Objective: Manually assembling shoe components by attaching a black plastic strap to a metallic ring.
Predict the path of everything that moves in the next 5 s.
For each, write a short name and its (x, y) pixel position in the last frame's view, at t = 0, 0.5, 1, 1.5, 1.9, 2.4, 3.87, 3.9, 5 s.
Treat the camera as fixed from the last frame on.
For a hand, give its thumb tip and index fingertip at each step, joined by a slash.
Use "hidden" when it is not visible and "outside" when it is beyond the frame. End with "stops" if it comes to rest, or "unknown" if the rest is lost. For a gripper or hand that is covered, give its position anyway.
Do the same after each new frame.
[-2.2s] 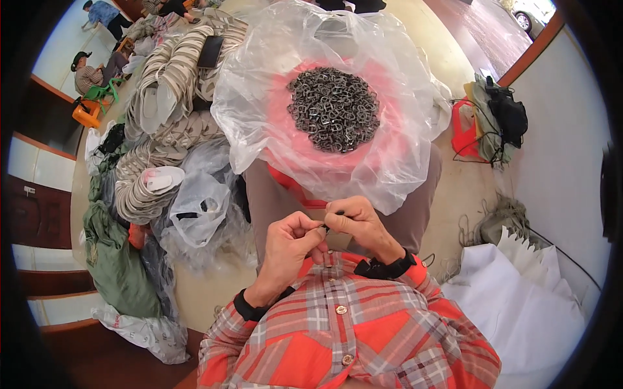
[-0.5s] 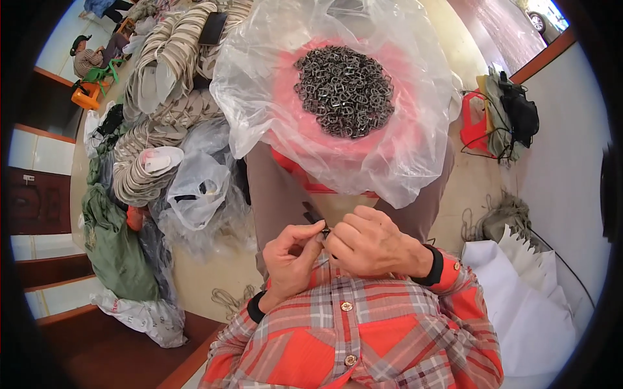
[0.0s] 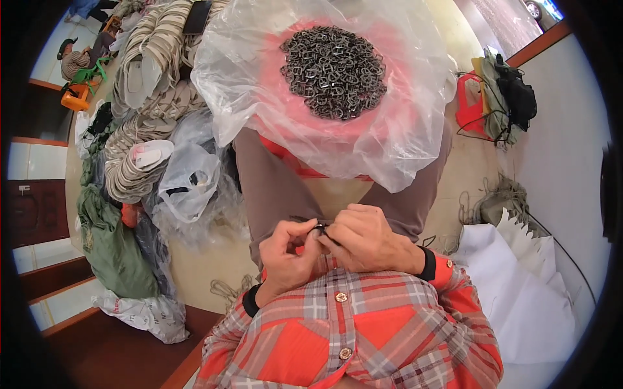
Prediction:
black plastic strap: (322, 229) (327, 223) (298, 206) (296, 198) (302, 209) (305, 204) (315, 196) (316, 198) (306, 211)
small metal ring buckle: (319, 228) (325, 222) (293, 211) (290, 206) (299, 216) (298, 209) hidden hidden hidden
left hand: (314, 231)/(310, 222) (321, 227)/(320, 219) (288, 210)/(291, 202) (283, 208)/(287, 196) (291, 218)/(292, 202) (291, 210)/(298, 199) (313, 203)/(314, 188) (314, 204)/(315, 189) (324, 217)/(323, 203)
right hand: (328, 239)/(339, 239) (340, 242)/(343, 238) (314, 218)/(321, 214) (307, 211)/(311, 201) (302, 224)/(309, 206) (318, 212)/(313, 195) (316, 186)/(317, 197) (317, 188)/(319, 198) (318, 206)/(327, 220)

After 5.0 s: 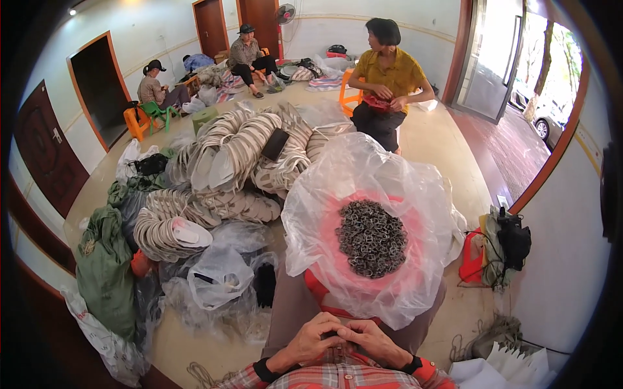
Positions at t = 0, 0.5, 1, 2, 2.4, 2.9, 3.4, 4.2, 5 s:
black plastic strap: (331, 334) (327, 326) (271, 305) hidden hidden hidden hidden hidden hidden
black plastic strap: hidden hidden hidden hidden hidden hidden (220, 301) (314, 331) (349, 346)
left hand: (343, 340)/(345, 331) (332, 336)/(335, 318) (257, 300)/(263, 299) (276, 278)/(273, 271) (279, 286)/(276, 285) (219, 285)/(217, 285) (211, 286)/(209, 288) (313, 314)/(311, 315) (342, 273)/(343, 267)
right hand: (342, 331)/(344, 343) (340, 332)/(339, 335) (304, 331)/(301, 330) (333, 326)/(331, 327) (326, 324)/(325, 325) (324, 331)/(326, 331) (327, 332)/(326, 332) (318, 354)/(312, 332) (355, 350)/(348, 341)

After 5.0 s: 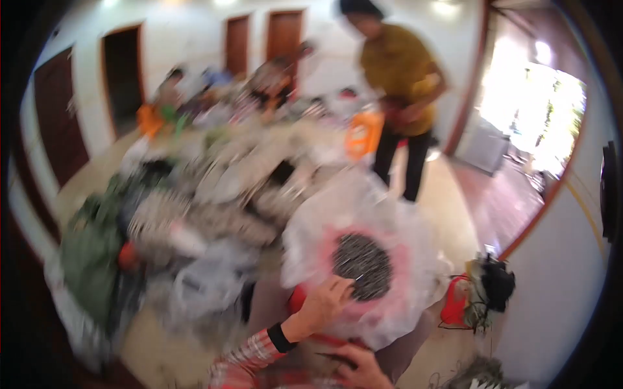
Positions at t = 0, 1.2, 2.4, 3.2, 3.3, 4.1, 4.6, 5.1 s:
black plastic strap: (338, 359) (307, 334) hidden (347, 354) (344, 354) (332, 346) (325, 341) (335, 337)
left hand: (340, 290)/(342, 285) (186, 172)/(188, 168) (260, 287)/(260, 290) (349, 261)/(353, 258) (349, 258)/(353, 256) (238, 279)/(238, 277) (308, 333)/(311, 317) (325, 335)/(328, 323)
right hand: (343, 363)/(338, 353) (304, 340)/(300, 329) (296, 345)/(302, 333) (338, 365)/(335, 350) (337, 363)/(333, 348) (325, 360)/(319, 348) (333, 355)/(331, 340) (340, 353)/(339, 332)

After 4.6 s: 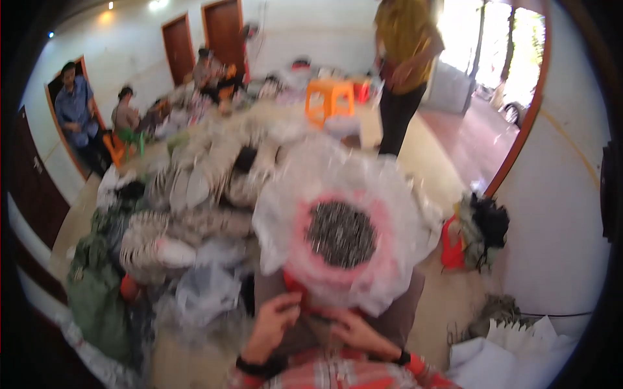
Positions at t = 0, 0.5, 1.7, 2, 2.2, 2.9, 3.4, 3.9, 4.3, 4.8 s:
black plastic strap: (321, 317) (328, 311) (315, 325) (316, 322) (317, 317) (330, 321) (329, 317) (329, 312) (328, 309) (333, 309)
small metal ring buckle: hidden (310, 306) (324, 328) (327, 324) hidden hidden hidden hidden hidden hidden
left hand: (301, 313)/(300, 297) (316, 311)/(315, 298) (322, 333)/(325, 322) (325, 329)/(326, 319) (323, 319)/(321, 312) (325, 312)/(329, 306) (321, 320)/(323, 312) (324, 313)/(329, 310) (323, 312)/(327, 310) (326, 310)/(333, 311)
right hand: (334, 329)/(328, 314) (337, 325)/(331, 305) (329, 329)/(322, 319) (331, 324)/(331, 325) (329, 319)/(330, 312) (321, 321)/(330, 306) (320, 316)/(322, 310) (324, 309)/(330, 309) stops

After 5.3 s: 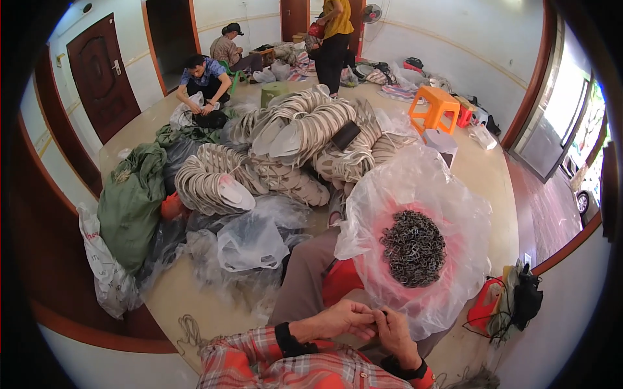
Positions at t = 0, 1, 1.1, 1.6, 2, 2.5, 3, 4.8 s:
black plastic strap: (375, 318) (379, 314) (376, 315) (377, 313) (373, 315) (365, 321) (358, 327) (347, 324)
small metal ring buckle: hidden (375, 316) (371, 319) hidden hidden hidden hidden (353, 330)
left hand: (374, 316)/(378, 320) (374, 312)/(377, 311) (372, 313)/(375, 312) (372, 316)/(373, 313) (367, 317)/(368, 314) (362, 317)/(365, 312) (356, 324)/(362, 317) (353, 331)/(358, 322)
right hand: (374, 314)/(376, 317) (393, 302)/(381, 313) (390, 304)/(378, 315) (387, 301)/(377, 309) (384, 303)/(375, 311) (358, 330)/(366, 330) (365, 324)/(373, 320) (362, 324)/(367, 317)

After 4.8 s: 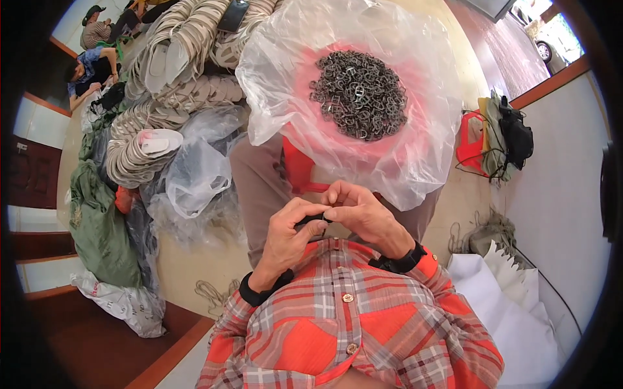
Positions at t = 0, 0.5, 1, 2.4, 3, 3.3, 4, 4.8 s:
black plastic strap: (313, 219) (334, 232) (322, 229) hidden hidden hidden hidden hidden
left hand: (326, 224)/(327, 210) (329, 230)/(335, 215) (322, 234)/(322, 209) (257, 164)/(256, 164) (182, 162)/(183, 157) (206, 174)/(199, 173) (199, 180)/(196, 182) (348, 116)/(349, 104)
right hand: (331, 213)/(333, 201) (329, 219)/(329, 208) (329, 225)/(330, 227) (304, 209)/(305, 208) (302, 213)/(303, 211) (309, 210)/(309, 209) (306, 222)/(307, 221) (393, 222)/(390, 196)

